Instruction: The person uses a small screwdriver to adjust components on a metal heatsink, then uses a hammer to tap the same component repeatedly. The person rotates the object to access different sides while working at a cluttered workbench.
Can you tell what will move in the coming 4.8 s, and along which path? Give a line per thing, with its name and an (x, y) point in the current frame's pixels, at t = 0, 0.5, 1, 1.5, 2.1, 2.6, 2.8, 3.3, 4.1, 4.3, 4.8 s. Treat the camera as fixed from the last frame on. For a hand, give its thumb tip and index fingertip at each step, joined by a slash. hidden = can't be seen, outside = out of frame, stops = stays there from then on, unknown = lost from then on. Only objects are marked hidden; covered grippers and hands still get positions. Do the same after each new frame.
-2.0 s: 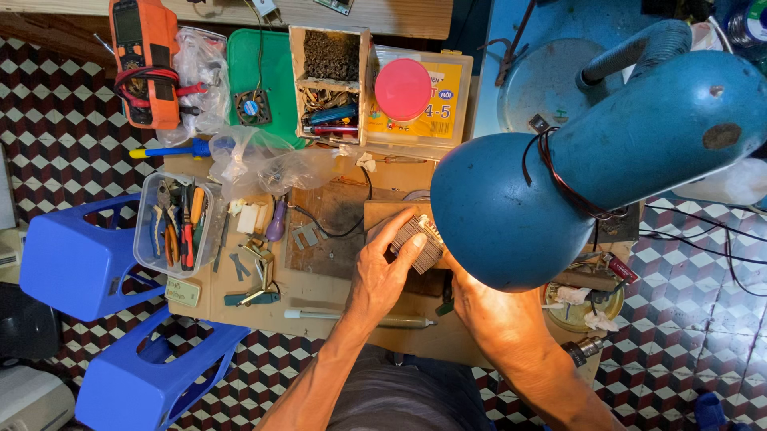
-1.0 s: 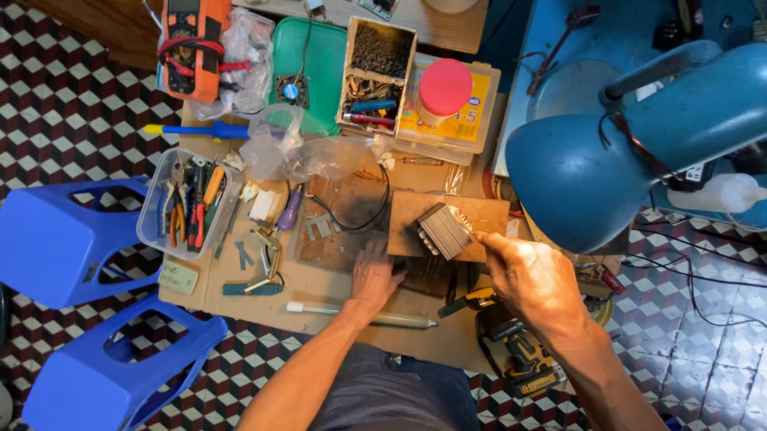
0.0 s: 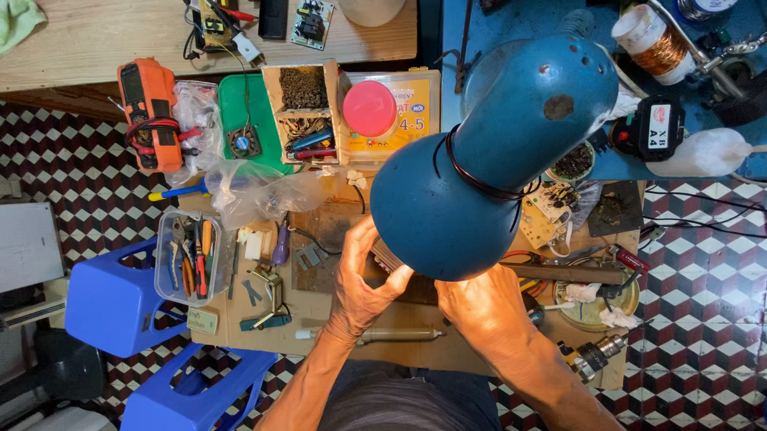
left hand: (412, 268)/(381, 216) (413, 267)/(383, 223) (425, 268)/(379, 224) (418, 263)/(375, 222) (411, 261)/(380, 228) (409, 264)/(386, 234) (405, 263)/(385, 237) (402, 256)/(382, 237) (409, 257)/(376, 226) (410, 260)/(381, 226) (416, 257)/(378, 221)
right hand: (445, 272)/(447, 276) (450, 280)/(450, 284) (453, 283)/(453, 287) (450, 286)/(453, 284) (448, 281)/(453, 290) (447, 282)/(454, 292) (449, 283)/(457, 291) (455, 283)/(457, 287) (458, 281)/(460, 285) (455, 273)/(455, 273) (445, 267)/(447, 267)

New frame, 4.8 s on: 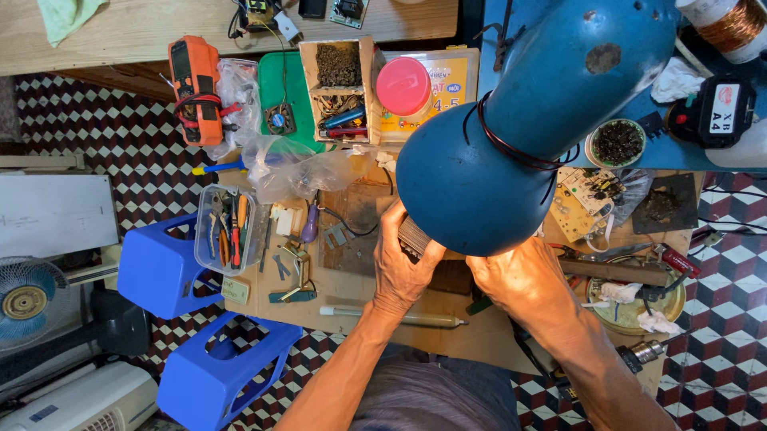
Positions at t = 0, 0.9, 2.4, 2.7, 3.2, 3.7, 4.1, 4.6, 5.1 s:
ribbed metal block (heatsink-like transformer): (413, 237) (406, 244) hidden (418, 231) (428, 227) (430, 228) (432, 232) (426, 234) (425, 232)
hammer with wooden handle: (605, 272) (605, 272) (605, 272) (602, 260) (548, 281) (451, 257) (464, 261) (457, 256) (446, 256)
thin metal tool (small screwdriver or tweezers): hidden hidden (457, 288) (473, 315) stops
left hand: (445, 236)/(408, 198) (437, 231)/(407, 206) (446, 236)/(408, 206) (453, 232)/(409, 197) (461, 236)/(413, 190) stops
right hand: (476, 249)/(477, 248) (488, 261)/(491, 266) (481, 297)/(478, 277) (536, 266)/(534, 243) (546, 293)/(559, 278) (458, 273)/(468, 252) (459, 270)/(470, 247) (458, 267)/(468, 248) (451, 270)/(460, 250)

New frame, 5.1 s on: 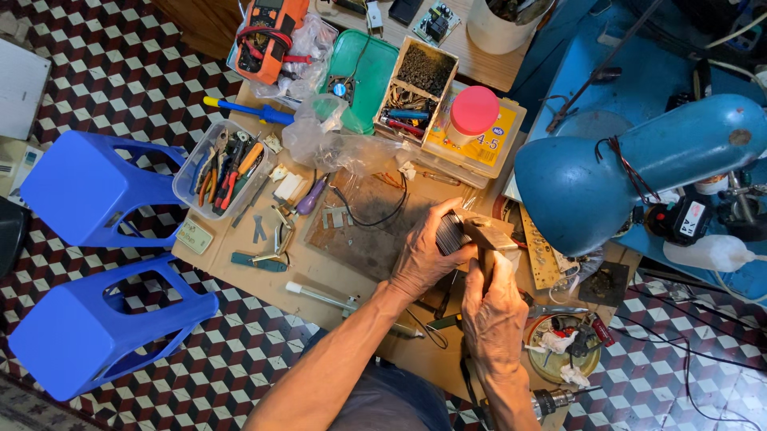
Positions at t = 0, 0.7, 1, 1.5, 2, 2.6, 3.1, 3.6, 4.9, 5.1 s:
hammer with wooden handle: (489, 249) (486, 246) (490, 247) (485, 244) (491, 248) (490, 246) (484, 245) (486, 245) (512, 302) (499, 300)
left hand: (476, 248)/(456, 197) (476, 246)/(457, 197) (475, 246)/(456, 197) (475, 247)/(453, 198) (474, 247)/(453, 202) (476, 247)/(454, 202) (473, 254)/(454, 201) (475, 251)/(453, 200) (468, 255)/(451, 202) (464, 259)/(448, 208)
right hand: (479, 264)/(490, 251) (476, 264)/(484, 253) (477, 262)/(484, 251) (477, 262)/(485, 251) (479, 262)/(490, 250) (479, 264)/(487, 257) (477, 262)/(485, 253) (480, 265)/(490, 258) (494, 310)/(506, 299) (484, 308)/(496, 300)

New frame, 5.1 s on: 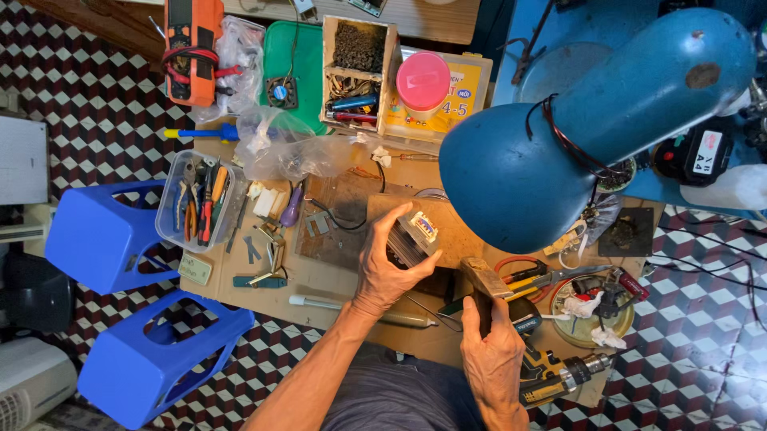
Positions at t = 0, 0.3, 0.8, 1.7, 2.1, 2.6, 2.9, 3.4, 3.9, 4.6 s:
ribbed metal block (heatsink-like transformer): (412, 238) (411, 237) (419, 234) (417, 235) (427, 234) (421, 243) (411, 244) (428, 246) (426, 253) (422, 254)
hammer with wooden handle: (483, 291) (478, 282) (475, 284) (473, 287) (488, 283) (488, 295) (485, 305) (496, 277) (447, 264) (433, 260)
left hand: (436, 254)/(403, 204) (433, 253)/(399, 207) (444, 250)/(410, 202) (446, 248)/(415, 196) (461, 255)/(420, 197) (442, 261)/(409, 201) (425, 247)/(395, 211) (420, 233)/(420, 229) (412, 241)/(413, 232) (404, 242)/(408, 233)
right hand: (470, 301)/(485, 288) (464, 292)/(482, 277) (462, 287)/(477, 272) (461, 286)/(474, 274) (473, 294)/(490, 279) (462, 304)/(478, 294) (477, 297)/(469, 301) (470, 303)/(497, 278) (438, 289)/(453, 256) (426, 291)/(441, 258)

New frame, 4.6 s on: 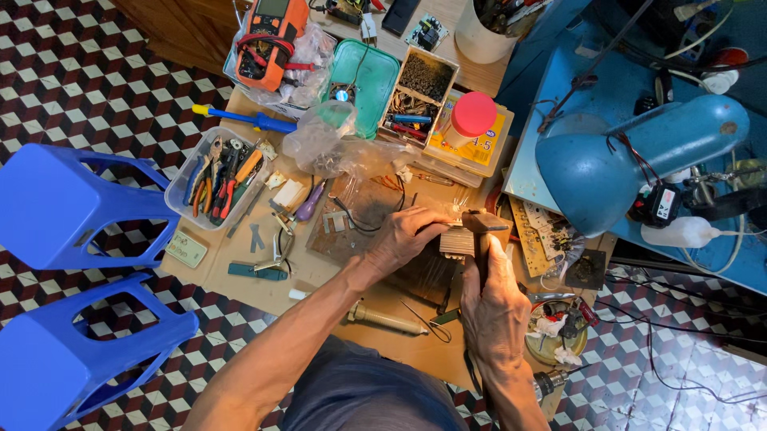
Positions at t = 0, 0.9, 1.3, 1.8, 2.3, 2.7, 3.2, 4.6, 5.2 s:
left hand: (442, 229)/(446, 222) (442, 229)/(440, 224) (441, 229)/(436, 224) (442, 229)/(438, 224) (442, 230)/(437, 224) (441, 230)/(435, 226) (442, 231)/(436, 227) (439, 234)/(441, 225) (449, 265)/(436, 220)

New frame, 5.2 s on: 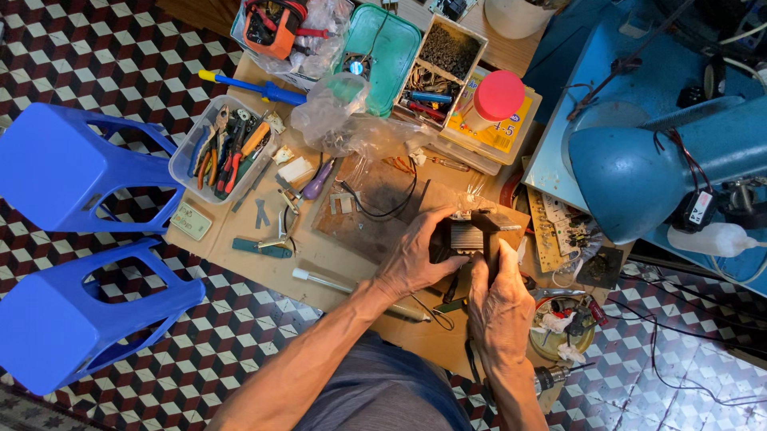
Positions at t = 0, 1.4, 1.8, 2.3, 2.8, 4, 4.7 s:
hammer with wooden handle: (491, 238) (500, 236) (496, 237) (509, 244) (493, 241) (479, 239) (475, 240)
right hand: (483, 260)/(500, 238) (493, 260)/(513, 233) (491, 263)/(510, 236) (494, 268)/(513, 244) (487, 262)/(505, 239) (475, 262)/(492, 240) (465, 261)/(480, 236)

